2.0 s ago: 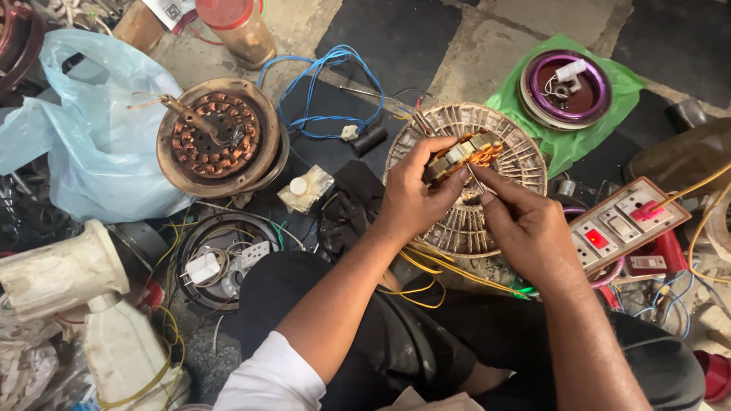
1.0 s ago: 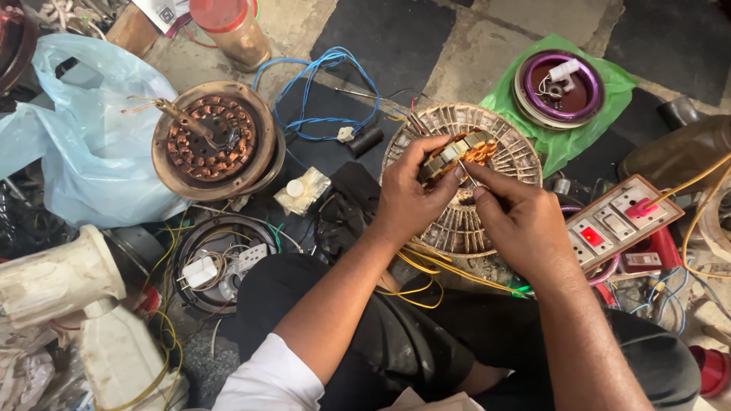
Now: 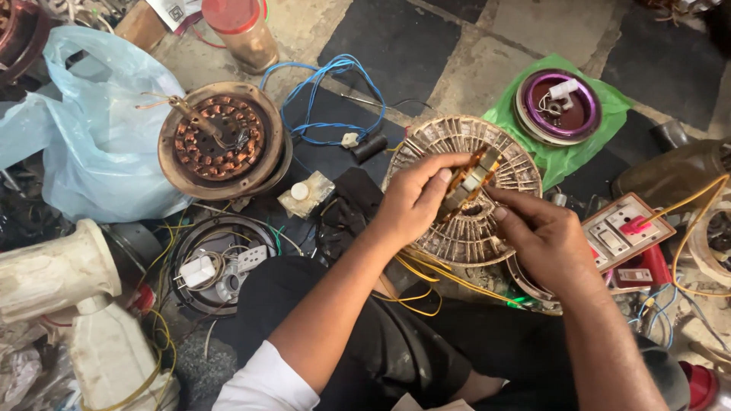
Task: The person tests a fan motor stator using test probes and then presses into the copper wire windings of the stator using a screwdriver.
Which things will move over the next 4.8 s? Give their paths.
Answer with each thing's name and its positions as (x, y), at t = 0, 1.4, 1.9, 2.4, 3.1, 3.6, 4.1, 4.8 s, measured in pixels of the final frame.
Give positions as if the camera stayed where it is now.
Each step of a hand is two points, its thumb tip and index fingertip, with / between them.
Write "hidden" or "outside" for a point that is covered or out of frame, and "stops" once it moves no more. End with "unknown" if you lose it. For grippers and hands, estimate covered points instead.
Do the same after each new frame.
copper-wound fan stator: (468, 183) (485, 186) (489, 188) (490, 191) (486, 190) (463, 175) (447, 174) (460, 183)
green-handled screwdriver: (498, 205) (514, 206) (519, 210) (519, 210) (516, 210) (523, 264) (486, 215) hidden
left hand: (453, 177)/(464, 157) (474, 180)/(476, 166) (478, 176)/(475, 169) (467, 172)/(469, 166) (457, 165)/(474, 160) (451, 158)/(453, 151) (423, 153)/(425, 148) (432, 165)/(434, 161)
right hand: (498, 214)/(493, 189) (516, 214)/(516, 201) (522, 219)/(520, 205) (521, 220)/(520, 207) (519, 219)/(519, 206) (493, 216)/(499, 196) (437, 210)/(460, 203) (447, 224)/(468, 222)

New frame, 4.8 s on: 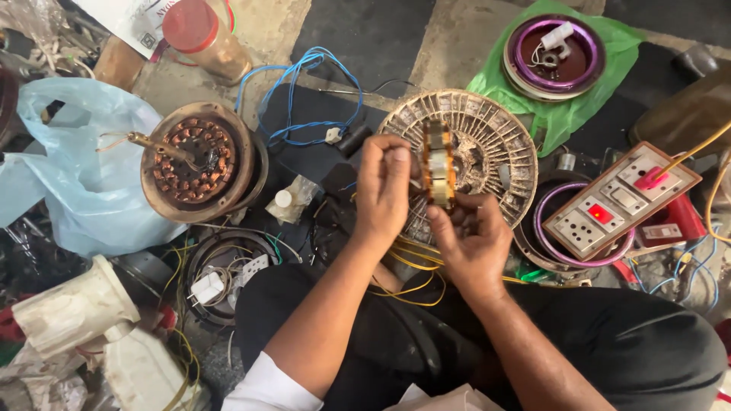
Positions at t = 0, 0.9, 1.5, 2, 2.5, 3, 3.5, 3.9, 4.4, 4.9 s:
copper-wound fan stator: (439, 167) (468, 179) (468, 182) (439, 168) (426, 165) (430, 164) (431, 162) (435, 165) (431, 166) (442, 170)
green-handled screwdriver: hidden (476, 278) (478, 282) (459, 208) (454, 290) (469, 179) (457, 167) (481, 168) (521, 188) (528, 184)
left hand: (403, 153)/(407, 148) (477, 220)/(462, 187) (476, 222)/(463, 200) (408, 167)/(412, 162) (386, 155)/(391, 150) (387, 153)/(393, 147) (385, 153)/(395, 148) (387, 158)/(396, 150) (383, 160)/(389, 151) (407, 164)/(410, 160)
right hand: (431, 211)/(455, 205) (469, 234)/(484, 223) (472, 238)/(489, 227) (417, 217)/(432, 203) (452, 264)/(446, 242) (473, 188)/(465, 168) (470, 176)/(457, 161) (489, 178)/(481, 159) (505, 189)/(501, 169) (514, 182)/(509, 177)

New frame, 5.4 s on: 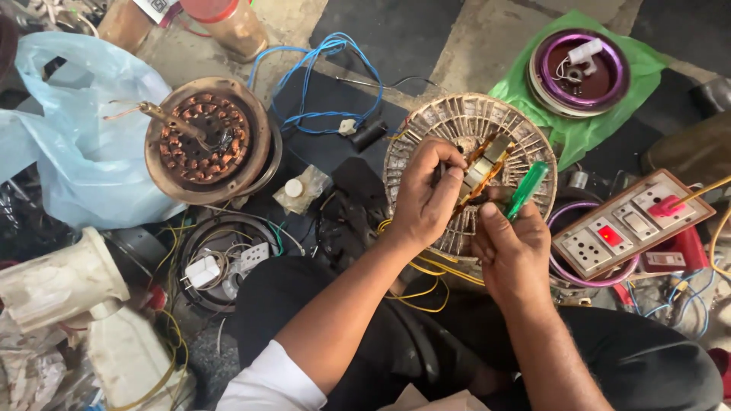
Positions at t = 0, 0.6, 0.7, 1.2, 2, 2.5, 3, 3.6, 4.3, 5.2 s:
copper-wound fan stator: (482, 171) (492, 178) (495, 176) (496, 175) (469, 143) (445, 136) (471, 283) (478, 378) (476, 354) (451, 317)
green-handled screwdriver: (521, 196) (553, 190) (558, 194) (560, 190) (523, 133) (633, 221) outside outside outside (612, 340)
left hand: (457, 171)/(458, 166) (467, 170)/(478, 162) (471, 169)/(481, 162) (471, 165)/(481, 153) (474, 173)/(451, 123) (450, 129)/(423, 92) (445, 259)/(454, 177) (468, 378)/(477, 262) (487, 350)/(472, 248) (454, 328)/(436, 265)
right hand: (489, 208)/(490, 194) (515, 199)/(520, 193) (518, 199)/(523, 195) (517, 195)/(524, 192) (485, 140)/(489, 142) (622, 211)/(592, 212) outside outside outside/(664, 392) (624, 355)/(611, 313)

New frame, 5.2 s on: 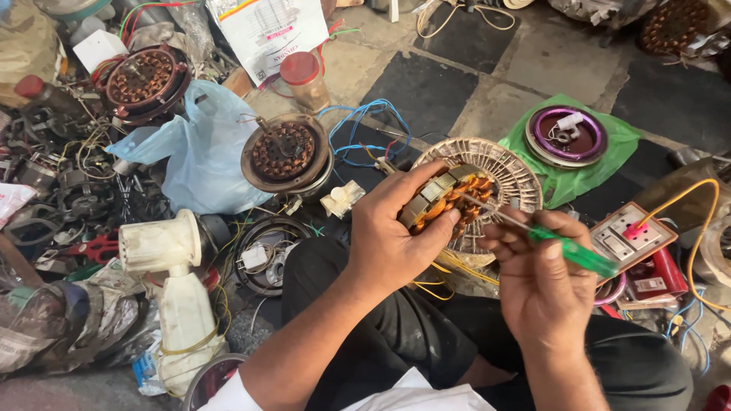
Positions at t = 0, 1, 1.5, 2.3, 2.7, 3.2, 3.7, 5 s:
copper-wound fan stator: (449, 199) (448, 222) (436, 222) (432, 270) (425, 273) (431, 270) (431, 270) (435, 265)
green-handled screwdriver: (548, 239) (474, 260) (468, 258) (603, 247) (545, 240) (557, 249) (541, 270) (561, 223)
left hand: (451, 212)/(442, 161) (465, 235)/(454, 190) (448, 235)/(442, 193) (420, 248)/(434, 220) (423, 261)/(438, 228) stops
right hand: (555, 245)/(547, 223) (467, 243)/(476, 219) (454, 236)/(459, 212) (636, 223)/(604, 223) (557, 240)/(538, 235) (550, 255)/(539, 239) (512, 265)/(517, 244) (561, 228)/(541, 215)

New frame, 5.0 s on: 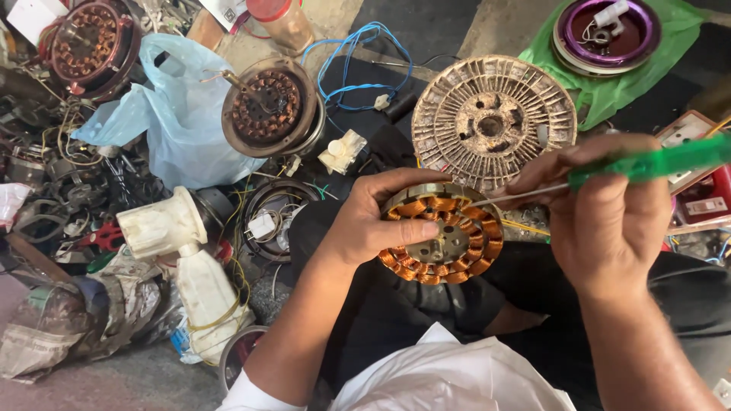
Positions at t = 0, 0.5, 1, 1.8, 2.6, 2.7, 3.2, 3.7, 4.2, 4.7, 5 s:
copper-wound fan stator: (441, 234) (438, 233) (446, 219) (441, 175) (445, 182) (445, 181) (443, 164) (440, 164) (437, 170) (423, 165) (419, 177)
green-handled screwdriver: (605, 174) (568, 232) (601, 171) (575, 226) (548, 225) (546, 218) (555, 206) (547, 207) (538, 203) (529, 200) (527, 217)
left hand: (432, 231)/(444, 181) (433, 225)/(442, 177) (434, 223)/(439, 171) (442, 197)/(430, 151) (423, 186)/(409, 138) (426, 185)/(410, 138) (446, 189)/(424, 145) (452, 187)/(428, 146) (445, 190)/(426, 151) (451, 211)/(460, 208) (445, 233)/(455, 234)
right hand: (606, 184)/(575, 163) (538, 238)/(538, 198) (594, 167)/(593, 171) (520, 210)/(541, 203) (508, 205)/(522, 199) (508, 199)/(521, 194) (526, 187)/(524, 177) (519, 190)/(508, 166) (517, 202)/(503, 194) (494, 215)/(478, 206) (480, 231)/(472, 222)

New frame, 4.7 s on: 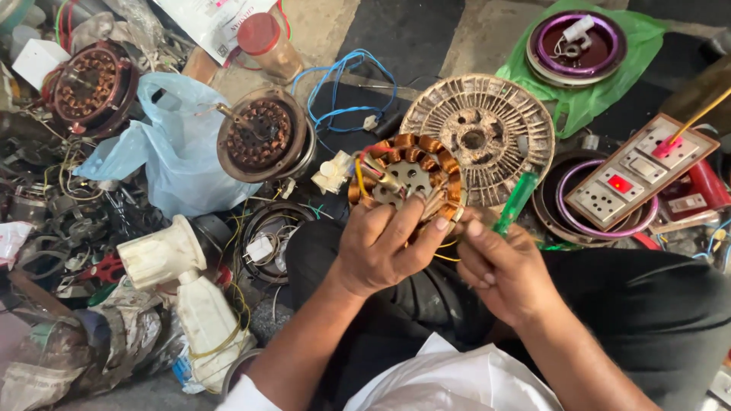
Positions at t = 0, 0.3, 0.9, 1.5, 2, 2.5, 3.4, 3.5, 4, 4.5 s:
copper-wound fan stator: (408, 183) (405, 194) (406, 219) (421, 194) (444, 178) (451, 169) (466, 196) (467, 197) (466, 200) (471, 196)
green-handled screwdriver: (511, 210) (510, 227) (525, 239) (532, 216) (530, 208) (538, 198) (533, 151) (529, 149) (517, 142) (513, 139)
left hand: (436, 224)/(442, 222) (431, 245)/(439, 246) (418, 297)/(429, 284) (442, 244)/(457, 246) (474, 233)/(488, 220) (463, 206)/(479, 189) (449, 207)/(467, 185) (448, 208)/(467, 185) (448, 212)/(467, 188) (453, 201)/(478, 178)
right hand: (479, 226)/(464, 219) (467, 242)/(459, 234) (465, 274)/(444, 250) (477, 246)/(474, 239) (492, 225)/(476, 206) (498, 209)/(494, 210) (544, 139)/(536, 131) (539, 138)/(532, 127) (515, 136)/(517, 123) (510, 134)/(519, 132)

